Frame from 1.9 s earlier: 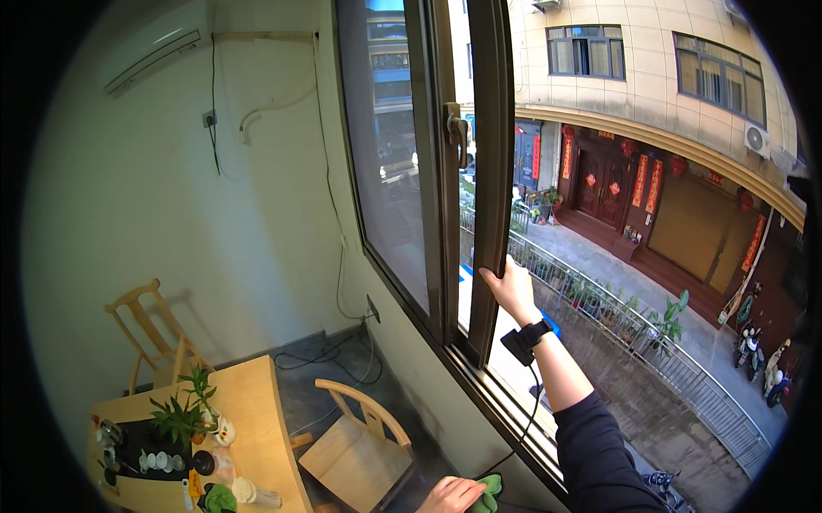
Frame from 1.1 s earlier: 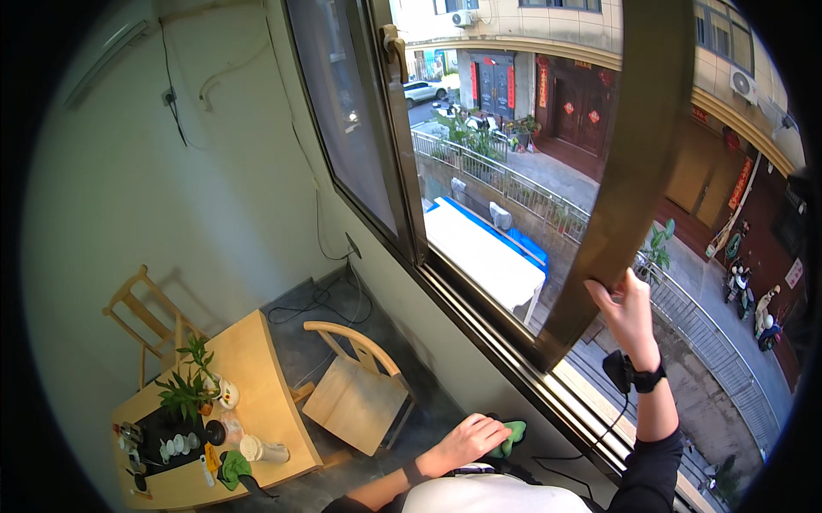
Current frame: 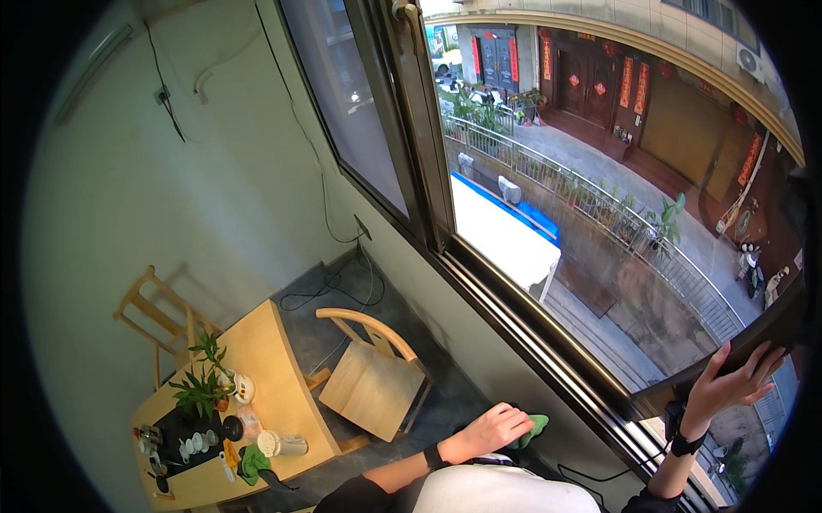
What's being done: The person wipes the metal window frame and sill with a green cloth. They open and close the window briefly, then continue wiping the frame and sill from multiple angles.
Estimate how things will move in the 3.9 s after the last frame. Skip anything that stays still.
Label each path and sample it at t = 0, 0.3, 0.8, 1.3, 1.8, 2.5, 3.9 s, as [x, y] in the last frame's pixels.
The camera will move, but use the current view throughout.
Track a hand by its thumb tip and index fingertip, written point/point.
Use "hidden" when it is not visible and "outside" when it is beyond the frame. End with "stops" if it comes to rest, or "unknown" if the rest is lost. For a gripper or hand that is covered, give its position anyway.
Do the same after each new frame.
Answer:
green cloth with black trim: [530, 428] [527, 429] [523, 419] [528, 409] [512, 397] [489, 391] [526, 411]
sliding glass window panel: [591, 205] [604, 192] [659, 236] [643, 232] [630, 252] stops
sliding glass window panel with latch handle: [366, 115] [366, 115] [366, 115] [366, 115] [366, 115] [468, 154] [575, 207]
left hand: [519, 430]/[530, 423] [513, 429]/[524, 421] [508, 418]/[516, 413] [516, 406]/[526, 402] [499, 399]/[508, 392] [478, 394]/[488, 387] [515, 410]/[524, 405]
right hand: [729, 339]/[765, 339] [737, 352]/[770, 350] [740, 376]/[773, 373] unknown

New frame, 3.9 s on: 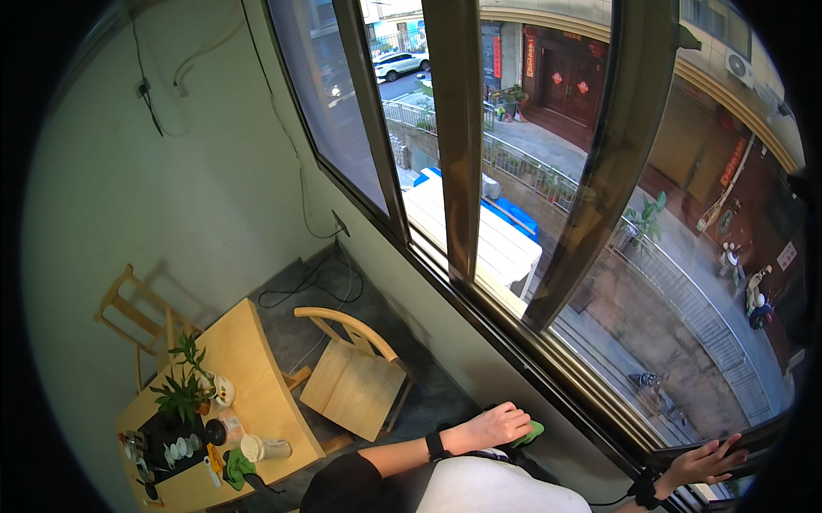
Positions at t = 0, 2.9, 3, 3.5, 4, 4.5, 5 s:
green cloth with black trim: [529, 432] [531, 429] [530, 424] [505, 399] [424, 350] [388, 326] [426, 338]
sliding glass window panel with latch handle: [616, 218] hidden [693, 411] stops
sliding mesh window screen: [327, 103] [327, 103] [327, 103] [327, 103] [327, 103] [382, 160] [427, 160]
left hand: [517, 432]/[527, 426] [518, 431]/[524, 428] [515, 426]/[522, 422] [492, 402]/[498, 395] [418, 358]/[425, 351] [381, 334]/[386, 328] [415, 339]/[423, 335]

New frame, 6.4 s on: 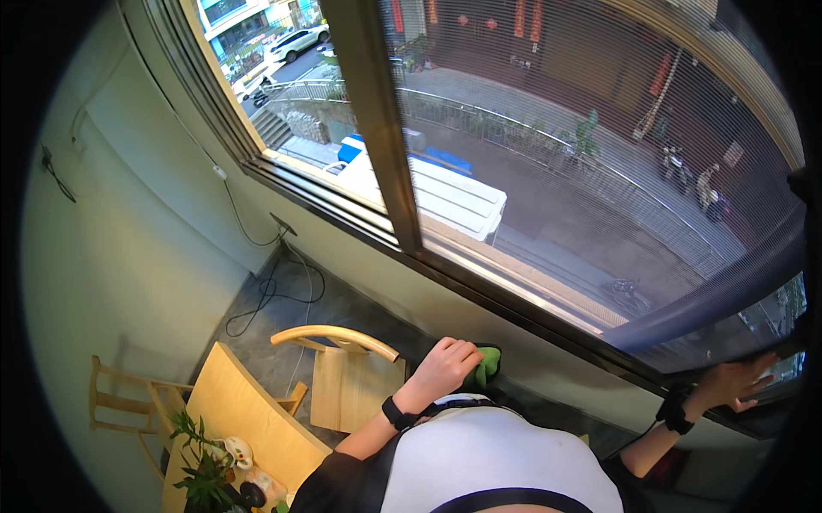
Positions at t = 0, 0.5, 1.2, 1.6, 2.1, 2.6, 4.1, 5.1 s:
green cloth with black trim: [484, 364] [480, 359] [474, 362] [473, 355] [487, 339] [511, 314] [577, 329] [575, 327]
sliding mesh window screen: [584, 180] [684, 242] [717, 324] [730, 357] [722, 381] stops
left hand: [467, 361]/[479, 357] [466, 361]/[475, 356] [461, 362]/[467, 359] [460, 360]/[469, 355] [471, 339]/[481, 333] [451, 284]/[458, 266] [308, 210]/[289, 206] [307, 210]/[289, 206]
right hand: [753, 360]/[773, 349] [766, 383]/[781, 381] [628, 281]/[670, 266] [691, 324]/[724, 320] [567, 361]/[588, 334] [578, 350]/[581, 343] [579, 340]/[581, 321] [577, 336]/[581, 315]

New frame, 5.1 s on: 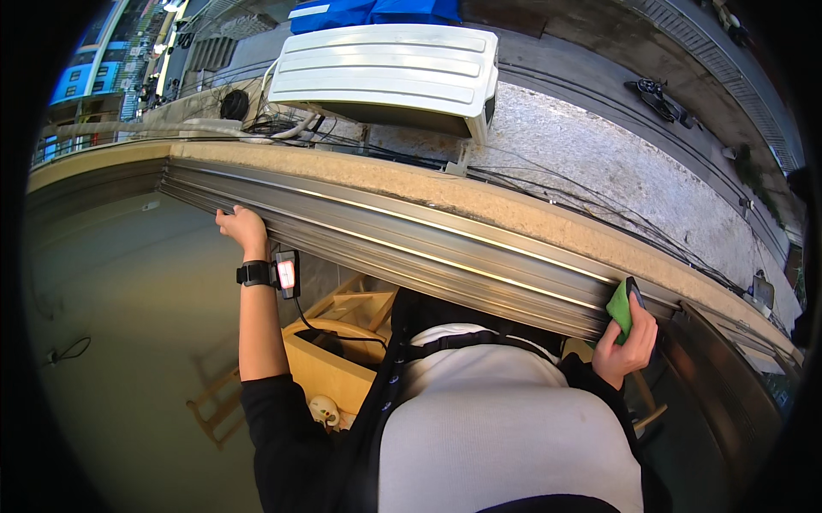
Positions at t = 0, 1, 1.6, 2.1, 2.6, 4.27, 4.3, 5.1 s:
green cloth with black trim: [623, 308] [574, 405] [651, 322] [622, 317] [598, 320] [610, 311] [608, 311] [548, 287]
left hand: [235, 205]/[218, 212] [216, 186]/[205, 181] [218, 187]/[213, 180] [216, 190]/[209, 184] [213, 193]/[207, 187] [220, 191]/[215, 186] [220, 191]/[216, 186] [235, 186]/[231, 181]
right hand: [624, 319]/[634, 294] [637, 484]/[645, 460] [635, 315]/[652, 308] [594, 307]/[608, 300] [590, 322]/[607, 310] [624, 288]/[630, 276] [619, 286]/[625, 276] [508, 249]/[513, 235]

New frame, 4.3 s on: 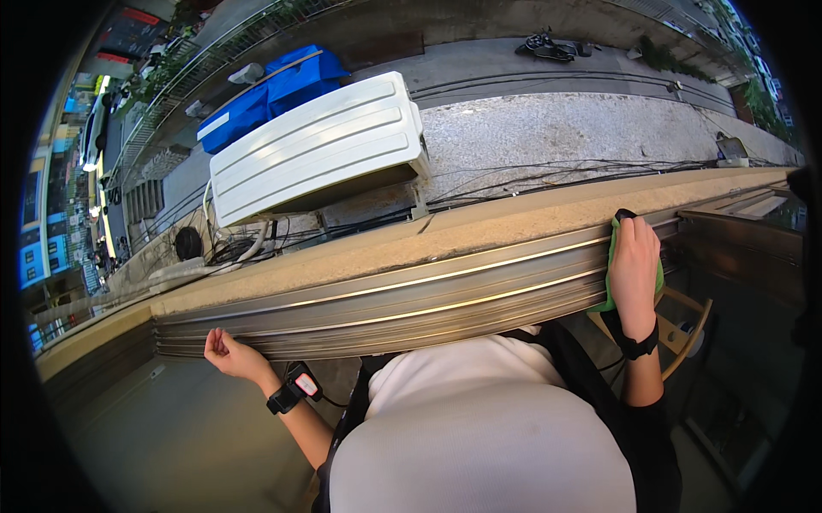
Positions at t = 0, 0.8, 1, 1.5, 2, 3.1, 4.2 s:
green cloth with black trim: [624, 260] [568, 272] [507, 289] [255, 332] [196, 343] [168, 368] [217, 392]
left hand: [220, 334]/[213, 331] [233, 324]/[226, 321] [240, 322]/[234, 318] [189, 352]/[181, 351] [201, 379]/[196, 376] [188, 377]/[180, 374] [221, 484]/[209, 500]
right hand: [622, 234]/[622, 223] [516, 261]/[514, 246] [453, 270]/[450, 255] [245, 317]/[240, 304] [177, 330]/[164, 320] [171, 367]/[159, 352] [223, 403]/[209, 362]

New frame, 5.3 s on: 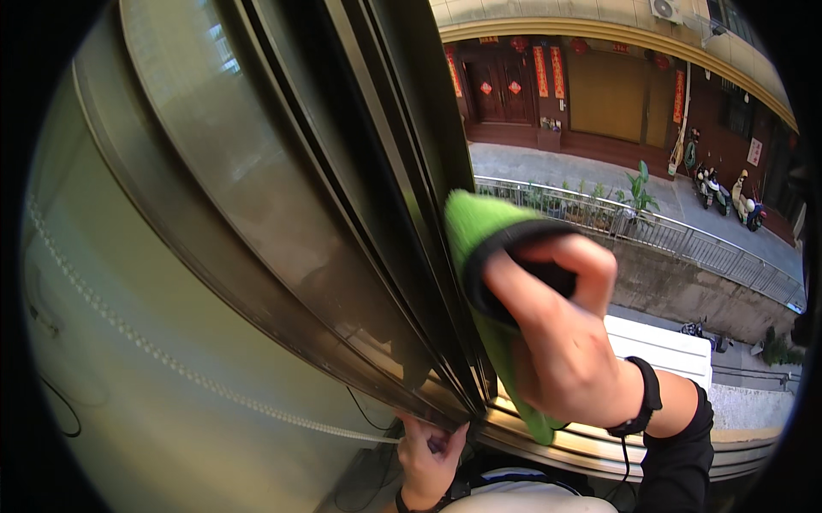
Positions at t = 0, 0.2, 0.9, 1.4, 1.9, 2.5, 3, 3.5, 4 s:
green cloth with black trim: [501, 256] [484, 235] [528, 404] [549, 374] [414, 325] [437, 341] [449, 342] [448, 340] [434, 332]
right hand: [514, 327]/[484, 265] [494, 297]/[466, 232] [516, 415]/[497, 394] [538, 396]/[505, 374] [432, 379]/[375, 351] [458, 382]/[412, 371] [474, 380]/[428, 363] [472, 380]/[425, 356] [455, 382]/[412, 350]

